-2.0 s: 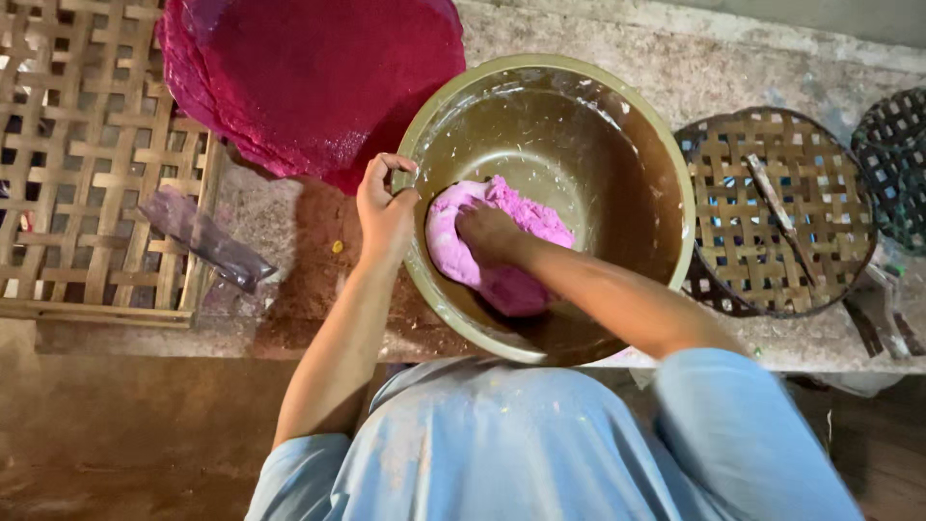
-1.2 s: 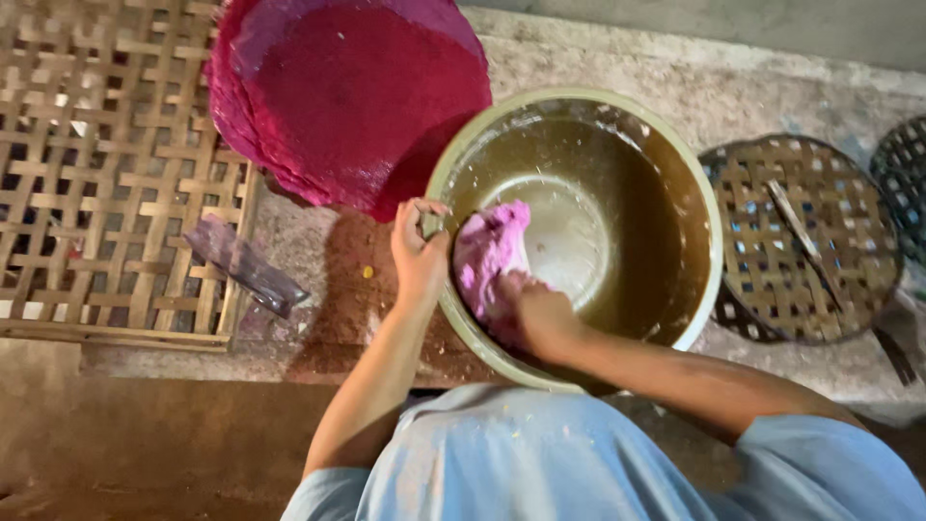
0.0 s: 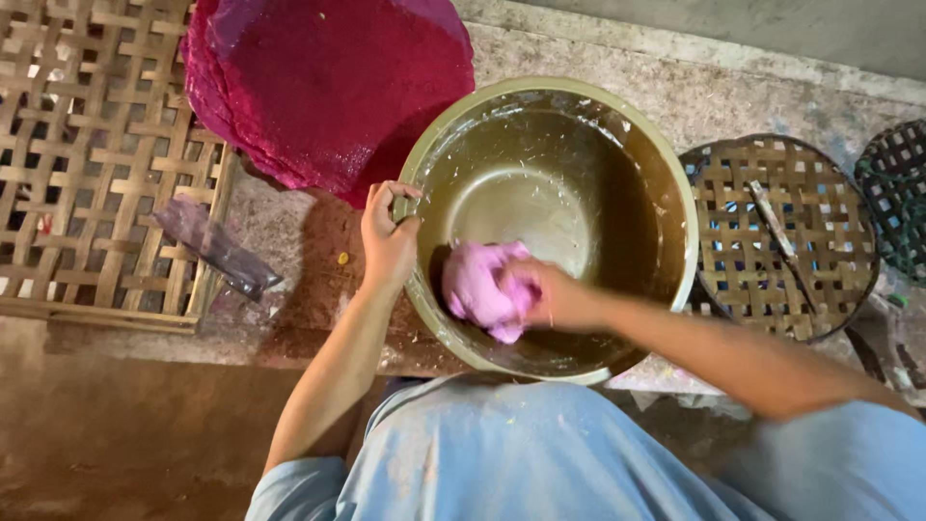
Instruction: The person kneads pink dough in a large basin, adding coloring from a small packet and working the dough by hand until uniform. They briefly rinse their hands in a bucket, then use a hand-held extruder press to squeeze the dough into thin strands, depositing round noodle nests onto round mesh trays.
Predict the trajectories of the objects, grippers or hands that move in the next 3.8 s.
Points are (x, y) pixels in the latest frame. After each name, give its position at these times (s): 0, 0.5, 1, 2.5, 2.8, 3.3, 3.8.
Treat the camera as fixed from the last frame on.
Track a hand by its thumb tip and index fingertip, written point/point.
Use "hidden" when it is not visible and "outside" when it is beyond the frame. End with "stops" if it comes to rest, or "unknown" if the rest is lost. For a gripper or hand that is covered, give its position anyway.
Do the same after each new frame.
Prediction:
pink dough: (488, 287) (478, 260) (486, 257) (487, 268) (502, 298) (488, 261) (491, 285)
left hand: (413, 222)/(414, 198) (414, 215)/(415, 192) (420, 211)/(424, 188) (421, 207)/(426, 183) (421, 219)/(425, 193) (420, 206)/(427, 183) (417, 206)/(424, 183)
right hand: (505, 312)/(500, 291) (482, 284)/(477, 258) (477, 176)/(460, 191) (455, 205)/(442, 217) (517, 349)/(519, 333) (494, 300)/(482, 276) (441, 254)/(439, 243)

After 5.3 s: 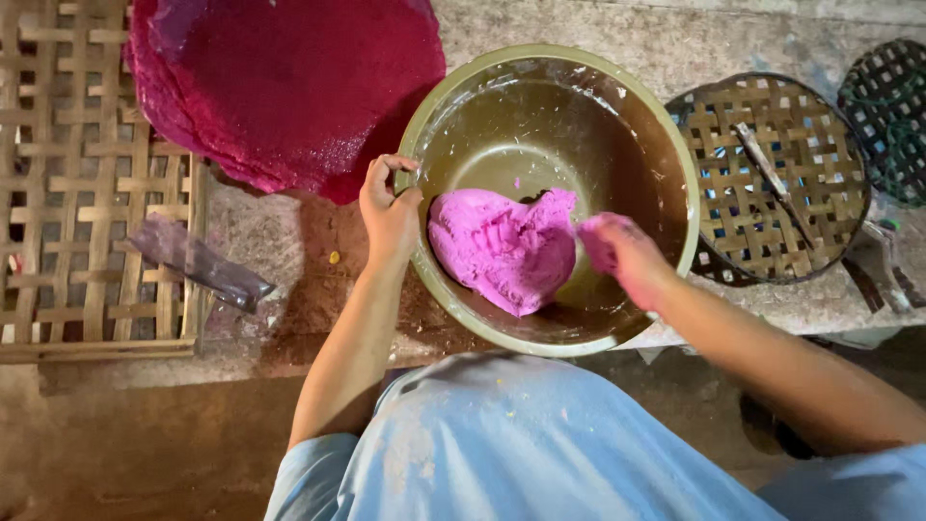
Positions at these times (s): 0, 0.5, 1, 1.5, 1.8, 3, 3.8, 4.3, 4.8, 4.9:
pink dough: (503, 247) (467, 240) (486, 236) (496, 265) (488, 250) (495, 248) stops
small plastic coloring packet: (200, 263) (200, 263) (200, 263) (200, 263) (200, 263) (228, 208) (562, 247) stops
left hand: (413, 197)/(413, 173) (419, 200)/(416, 175) (419, 188)/(419, 165) (411, 189)/(412, 165) (415, 196)/(413, 169) (292, 254)/(280, 246) (577, 266)/(606, 259) (576, 254)/(600, 245) stops
right hand: (582, 232)/(571, 230) (477, 273)/(476, 255) (505, 240)/(488, 224) (474, 242)/(471, 240) (515, 272)/(512, 262) (567, 208)/(546, 181) (505, 220)/(519, 214) stops

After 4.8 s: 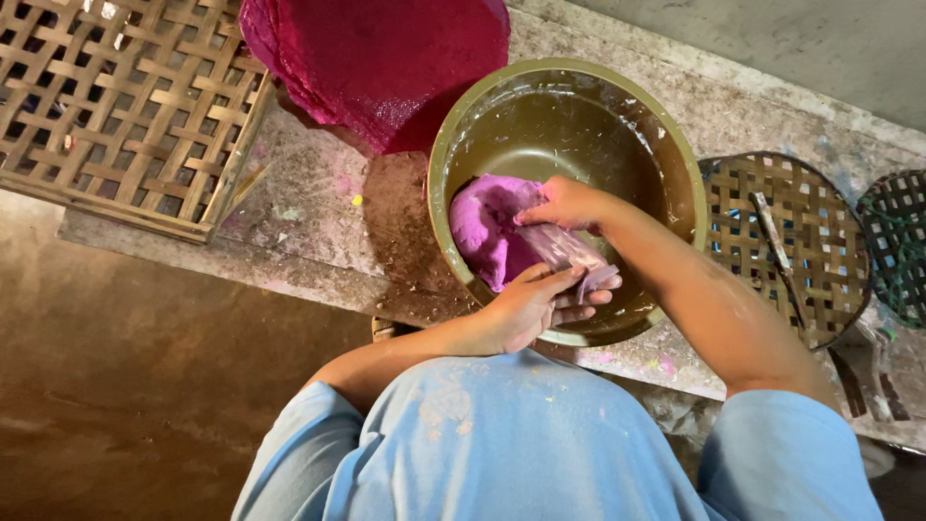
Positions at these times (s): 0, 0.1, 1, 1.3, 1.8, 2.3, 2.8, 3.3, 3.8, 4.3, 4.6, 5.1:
pink dough: (496, 227) (496, 227) (496, 227) (504, 244) (499, 243) (510, 237) (527, 265) (521, 254) (520, 245) (507, 236) (491, 228) (499, 221)
small plastic coloring packet: (566, 253) (569, 257) (304, 164) (302, 156) stops
left hand: (575, 265)/(597, 267) (574, 268)/(597, 268) (315, 175)/(318, 168) (430, 192)/(406, 128) (433, 206)/(434, 148) (436, 203)/(437, 147) (437, 213)/(437, 158) (436, 209)/(437, 153) (438, 208)/(437, 156) (442, 210)/(441, 155) (447, 203)/(441, 156) (444, 203)/(441, 149)
right hand: (521, 222)/(532, 224) (521, 227)/(534, 228) (530, 183)/(523, 178) (467, 199)/(472, 186) (486, 251)/(483, 246) (548, 173)/(518, 183) (518, 307)/(542, 252) (518, 291)/(510, 253) (500, 297)/(501, 259) (528, 250)/(525, 248) (475, 267)/(485, 248) (540, 178)/(523, 172)

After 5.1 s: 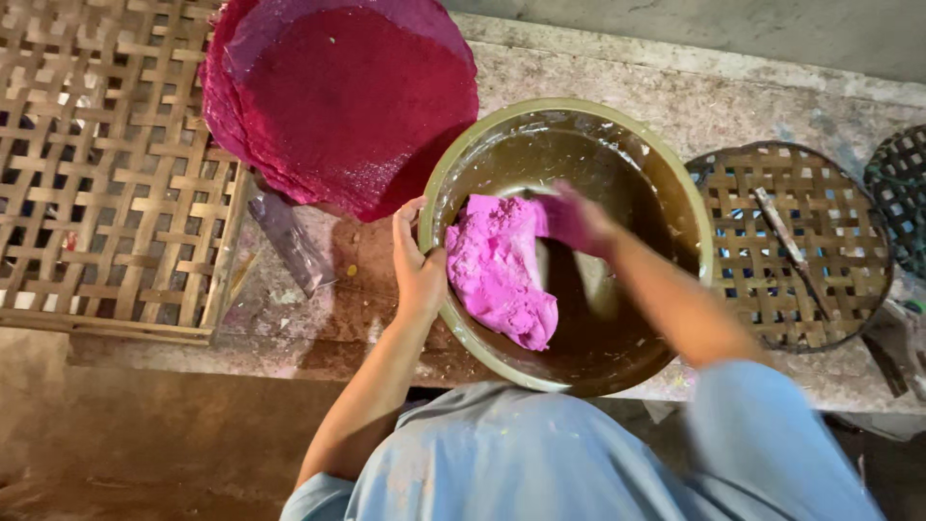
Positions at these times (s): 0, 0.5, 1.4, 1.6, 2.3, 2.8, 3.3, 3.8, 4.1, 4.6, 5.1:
pink dough: (498, 266) (505, 312) (513, 270) (527, 295) (511, 295) (515, 281) (510, 281) (522, 309) (514, 285) (510, 285) (521, 308)
left hand: (440, 249)/(427, 198) (435, 254)/(408, 189) (454, 218)/(438, 165) (454, 223)/(436, 169) (441, 237)/(426, 180) (442, 236)/(430, 182) (444, 231)/(437, 179) (443, 245)/(437, 194) (443, 233)/(434, 183) (441, 231)/(435, 183) (436, 233)/(426, 184)
right hand: (532, 203)/(514, 196) (533, 343)/(528, 327) (477, 202)/(464, 223) (514, 287)/(506, 285) (517, 330)/(510, 287) (516, 340)/(504, 279) (486, 214)/(474, 219) (512, 347)/(496, 316) (508, 322)/(488, 276) (486, 212)/(467, 227) (512, 315)/(518, 311)

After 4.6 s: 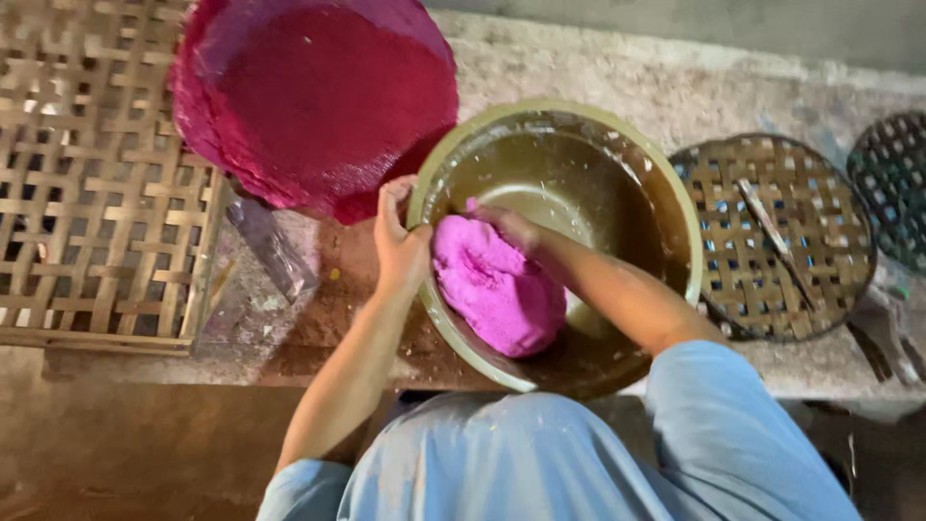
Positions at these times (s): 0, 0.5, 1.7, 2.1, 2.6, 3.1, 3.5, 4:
pink dough: (498, 284) (510, 307) (512, 293) (529, 302) stops
left hand: (427, 231)/(418, 183) (421, 233)/(410, 185) (432, 217)/(426, 173) (526, 305)/(540, 263) (519, 298)/(495, 270) (588, 272)/(602, 217) (546, 268)/(580, 222) (519, 281)/(563, 239)
right hand: (472, 211)/(453, 226) (500, 315)/(506, 309) (478, 274)/(471, 232) (693, 238)/(617, 152) (700, 319)/(647, 190) (782, 295)/(686, 189) (733, 309)/(664, 190) (678, 324)/(616, 204)

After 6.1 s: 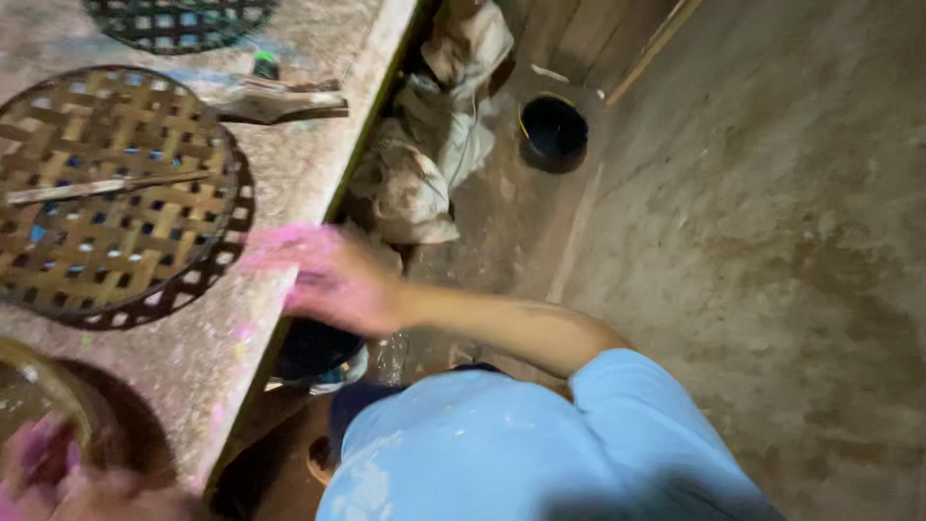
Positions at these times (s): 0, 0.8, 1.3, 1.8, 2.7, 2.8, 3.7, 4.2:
black bucket with yellow handle: (553, 129) (553, 129) (548, 124) (550, 113) outside outside outside outside
left hand: (66, 466)/(3, 435) (458, 176)/(459, 171) (496, 188)/(496, 180) (500, 180)/(498, 172) (468, 3)/outside (418, 2)/outside (303, 47)/(286, 30) (317, 56)/(300, 55)
right hand: (289, 308)/(259, 273) (528, 147)/(528, 153) (507, 87)/(505, 92) (564, 90)/(555, 91) outside outside outside (317, 46)/(313, 50)

